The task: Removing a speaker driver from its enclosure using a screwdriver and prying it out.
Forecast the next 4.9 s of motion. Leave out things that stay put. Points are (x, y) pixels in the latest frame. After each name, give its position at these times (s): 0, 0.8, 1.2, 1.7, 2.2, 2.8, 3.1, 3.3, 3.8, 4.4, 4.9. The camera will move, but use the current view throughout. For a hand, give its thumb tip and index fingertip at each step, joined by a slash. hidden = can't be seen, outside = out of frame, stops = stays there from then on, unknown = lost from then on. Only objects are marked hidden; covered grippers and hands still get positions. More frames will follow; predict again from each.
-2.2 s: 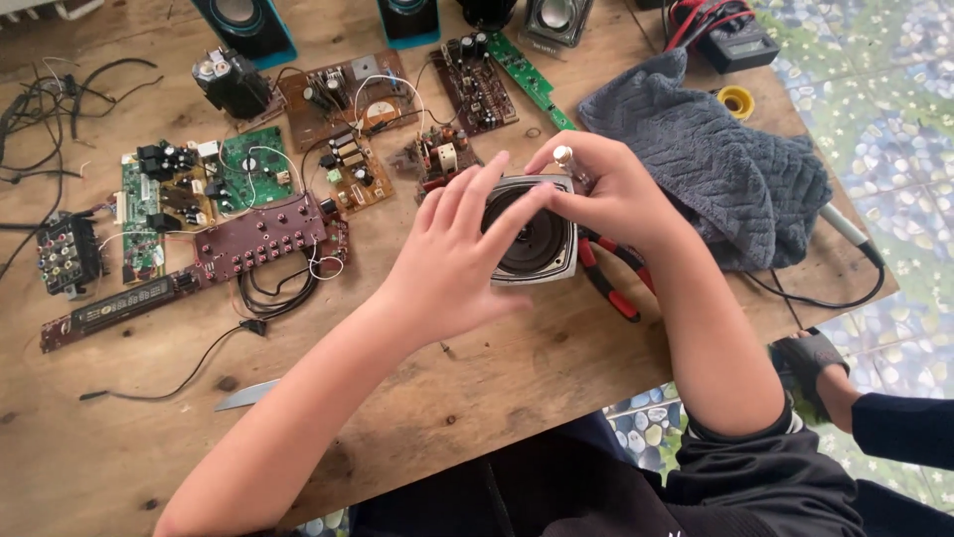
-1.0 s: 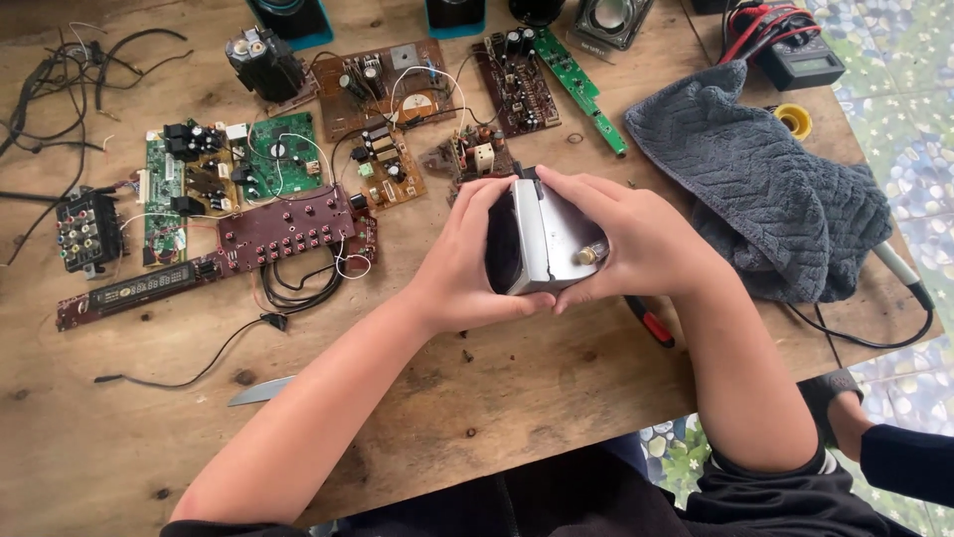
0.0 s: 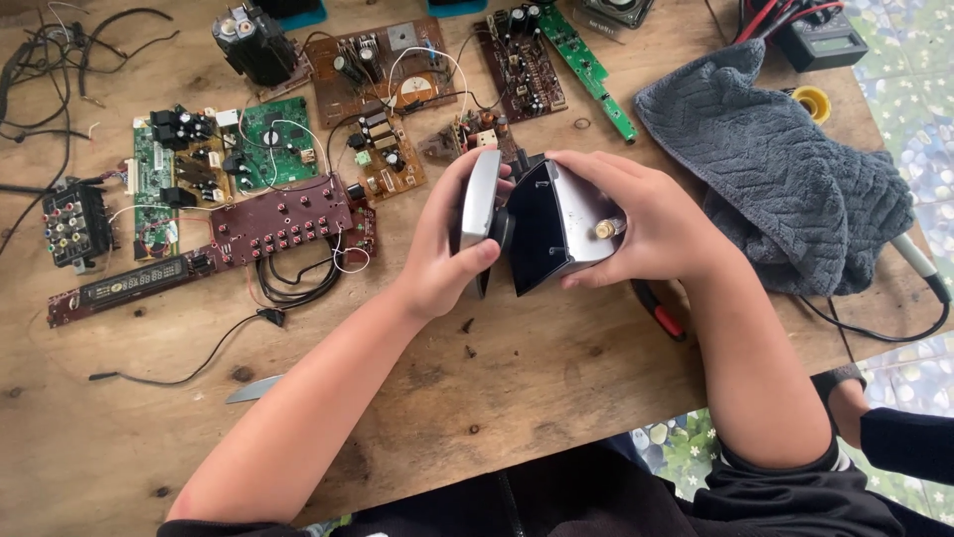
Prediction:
round speaker driver: (498, 228) (449, 198) stops
square silver speaker front frame: (479, 206) (448, 195) stops
clear-handled screwdriver: (610, 228) (633, 221) (640, 235) (642, 236) (588, 230) (587, 233) (586, 233) (587, 233) (585, 235) (570, 245) (572, 237)
left hand: (497, 248)/(492, 146) (379, 153)/(483, 135) stops
right hand: (558, 290)/(549, 155) (568, 274)/(574, 135) (578, 291)/(573, 166) (647, 202)/(599, 235) (571, 195)/(555, 226) (574, 199)/(557, 227) (574, 198)/(556, 226) (576, 198)/(558, 225) (575, 197)/(557, 226) (551, 216)/(545, 238) (548, 210)/(543, 237)

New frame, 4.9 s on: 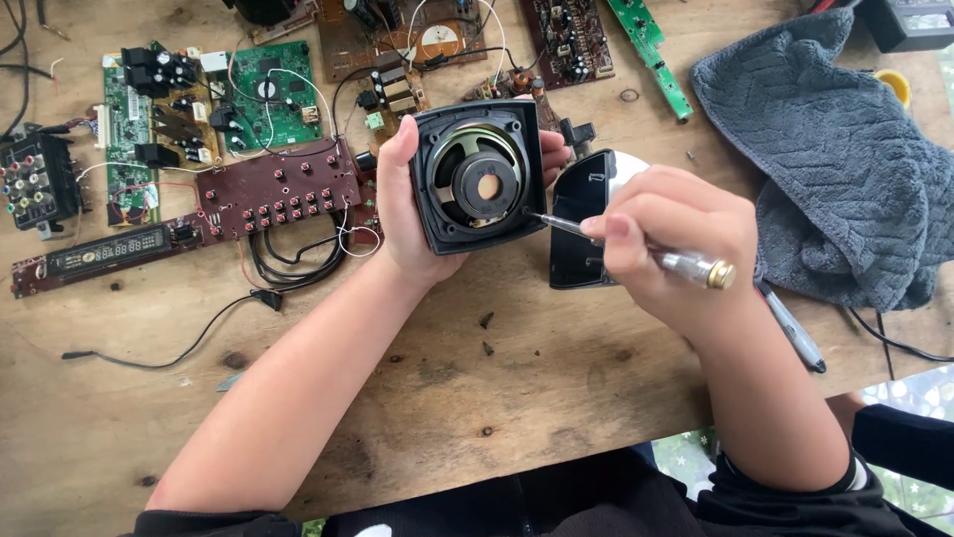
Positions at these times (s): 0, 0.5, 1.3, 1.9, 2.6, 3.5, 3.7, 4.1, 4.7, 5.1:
round speaker driver: (480, 179) (476, 179) (460, 136) (323, 90) (342, 118) (400, 106) hidden outside outside outside
square silver speaker front frame: (479, 176) (475, 175) (454, 90) (284, 32) (300, 55) (199, 129) (239, 86) (386, 148) (448, 324) (373, 475)
clear-handled screwdriver: (634, 245) (647, 239) (693, 217) (677, 114) (528, 338) (673, 471) (899, 382) (910, 179) (858, 176) (833, 187)
left hand: (410, 120)/(538, 128) (400, 113)/(534, 127) (230, 64)/(458, 26) (190, 34)/outside (78, 175)/outside outside/(264, 108) outside/(268, 106) (332, 63)/(365, 216) (433, 239)/(469, 221) (528, 237)/(539, 85)
right hand: (611, 211)/(594, 238) (641, 194)/(608, 231) (575, 150)/(603, 112) (520, 84)/(471, 50) (430, 251)/(400, 166) (599, 305)/(571, 224) unknown

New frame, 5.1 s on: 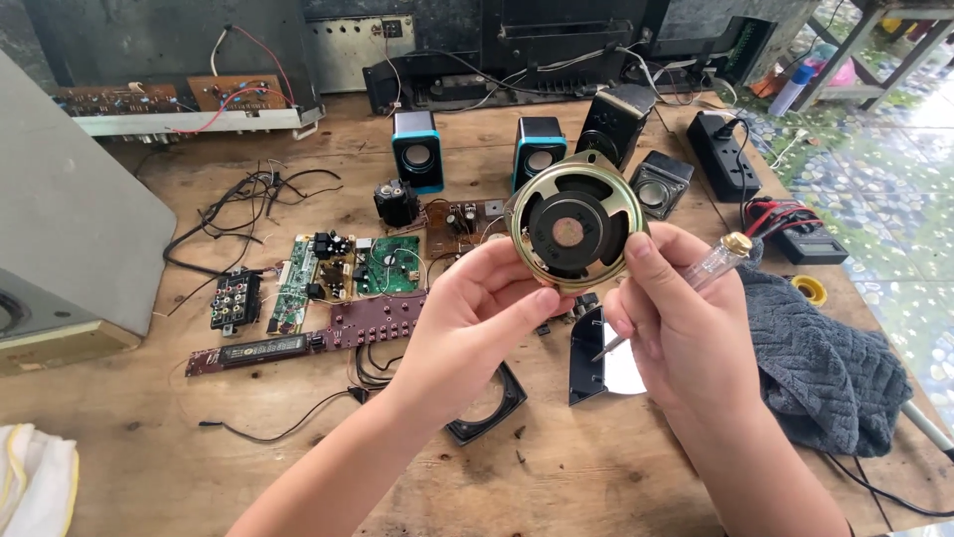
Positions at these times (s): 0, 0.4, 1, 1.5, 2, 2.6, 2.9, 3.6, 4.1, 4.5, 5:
round speaker driver: (575, 225) (575, 226) (625, 200) (713, 174) (695, 180) (570, 242) (456, 322) (425, 338) (434, 356) (444, 356) (449, 342)
square silver speaker front frame: (486, 404) (486, 404) (486, 404) (486, 404) (496, 382) (397, 315) (359, 332) (366, 328) (379, 337) (399, 345) (381, 354)
clear-handled screwdriver: (674, 295) (672, 296) (713, 290) (793, 287) (800, 291) (704, 327) (494, 433) (480, 385) (496, 377) (506, 383) (493, 343)
left hand: (558, 298)/(561, 254) (555, 289)/(562, 266) (556, 320)/(582, 296) (509, 406)/(537, 417) (505, 458)/(476, 403) (373, 337)/(399, 337) (376, 345)/(400, 338) (369, 343)/(392, 326) (385, 355)/(403, 334) (395, 360)/(413, 325) (396, 365)/(395, 331)
right hand: (635, 240)/(626, 251) (635, 242)/(625, 255) (691, 218)/(695, 268) (782, 211)/(775, 271) (764, 224)/(741, 241) (619, 278)/(622, 278) (486, 369)/(475, 355) (467, 380)/(441, 349) (456, 414)/(451, 295) (460, 405)/(461, 310) (467, 393)/(465, 298)

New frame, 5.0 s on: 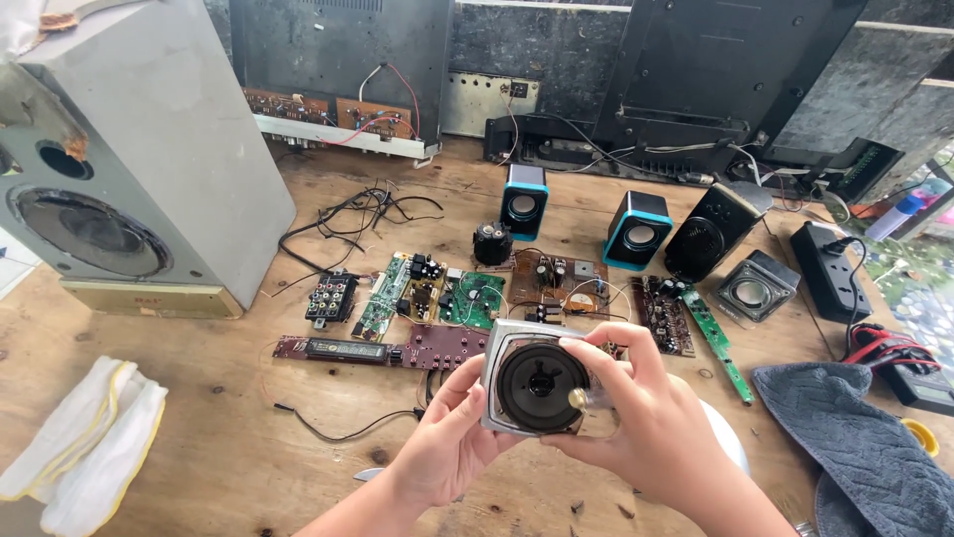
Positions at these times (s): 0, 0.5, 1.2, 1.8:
clear-handled screwdriver: (589, 398) (590, 418) stops
left hand: (479, 395)/(485, 362) (476, 386)/(500, 351) (496, 394)/(506, 357) (497, 393)/(505, 358)
right hand: (549, 442)/(572, 347) (538, 440)/(547, 338) (538, 430)/(567, 325) (541, 426)/(561, 326)

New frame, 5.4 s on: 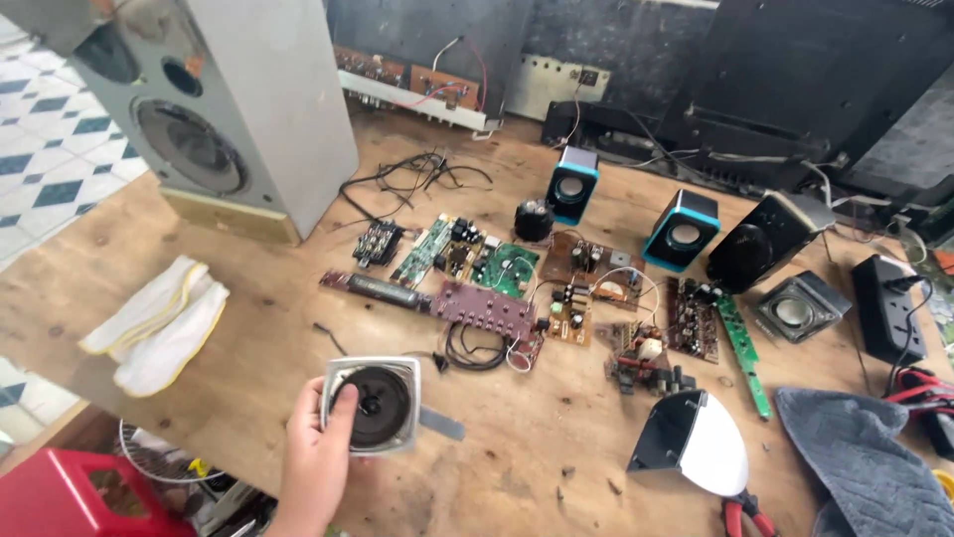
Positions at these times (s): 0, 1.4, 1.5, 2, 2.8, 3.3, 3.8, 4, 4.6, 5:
round speaker driver: (373, 406) (366, 395) (370, 402) (356, 399) (323, 380) (393, 400) (432, 391) (422, 385) (408, 393) (421, 398)
square silver speaker front frame: (373, 406) (366, 396) (370, 402) (358, 397) (332, 380) (405, 400) (417, 393) (404, 383) (392, 393) (403, 394)
flat metal blade: (437, 422) (437, 422) (437, 422) (437, 422) (339, 450) (406, 470) (435, 423) (447, 404) (451, 420) (442, 411)
left hand: (353, 390)/(353, 390) (343, 387)/(340, 377) (341, 386)/(346, 373) (330, 391)/(327, 366) (301, 370)/(317, 356) (376, 382)/(402, 369) (409, 382)/(434, 370) (415, 389)/(440, 367) stops

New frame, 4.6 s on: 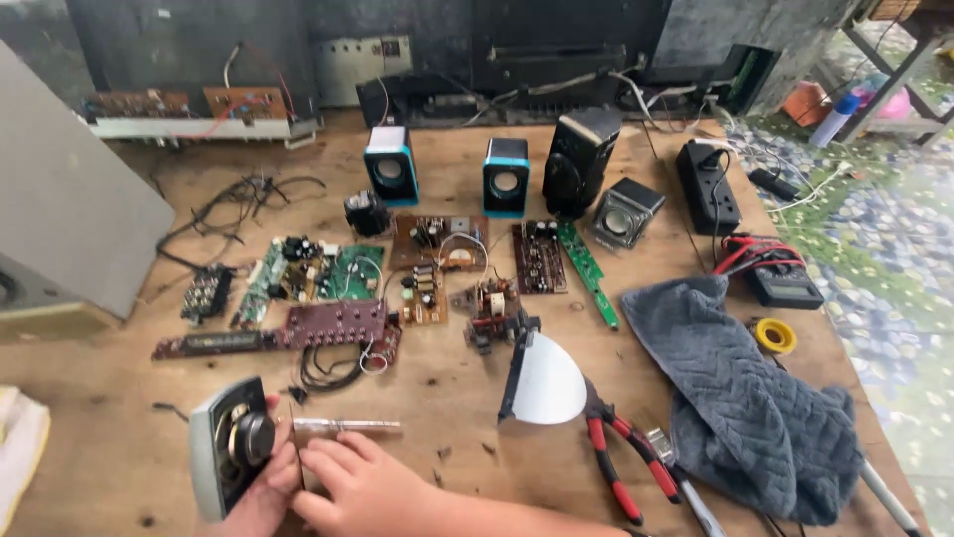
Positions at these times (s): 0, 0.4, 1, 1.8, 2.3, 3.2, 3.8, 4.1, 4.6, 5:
round speaker driver: (246, 439) (263, 438) (274, 426) (255, 415) (265, 418) (277, 419) (301, 430) (312, 429) (313, 439) (311, 448)
square silver speaker front frame: (225, 446) (241, 442) (285, 425) (243, 414) (250, 419) (288, 415) (301, 430) (312, 429) (313, 439) (311, 448)
flat metal blade: (297, 447) (298, 432) (316, 447) (335, 420) (348, 401) (373, 396) (398, 370) (391, 354) (379, 361) (383, 360)
left hand: (249, 435)/(273, 400) (248, 435)/(272, 398) (259, 421)/(296, 418) (233, 420)/(261, 410) (234, 414)/(257, 422) (264, 419)/(271, 410) (290, 442)/(275, 428) (297, 442)/(282, 426) (292, 444)/(287, 434) (286, 452)/(289, 443)
right hand: (306, 503)/(314, 501) (286, 518)/(292, 496) (297, 516)/(302, 500) (314, 460)/(296, 435) (352, 420)/(349, 398) (339, 430)/(331, 404) (382, 398)/(377, 375) (379, 398)/(388, 386) (369, 412)/(380, 398) (371, 411)/(379, 397)

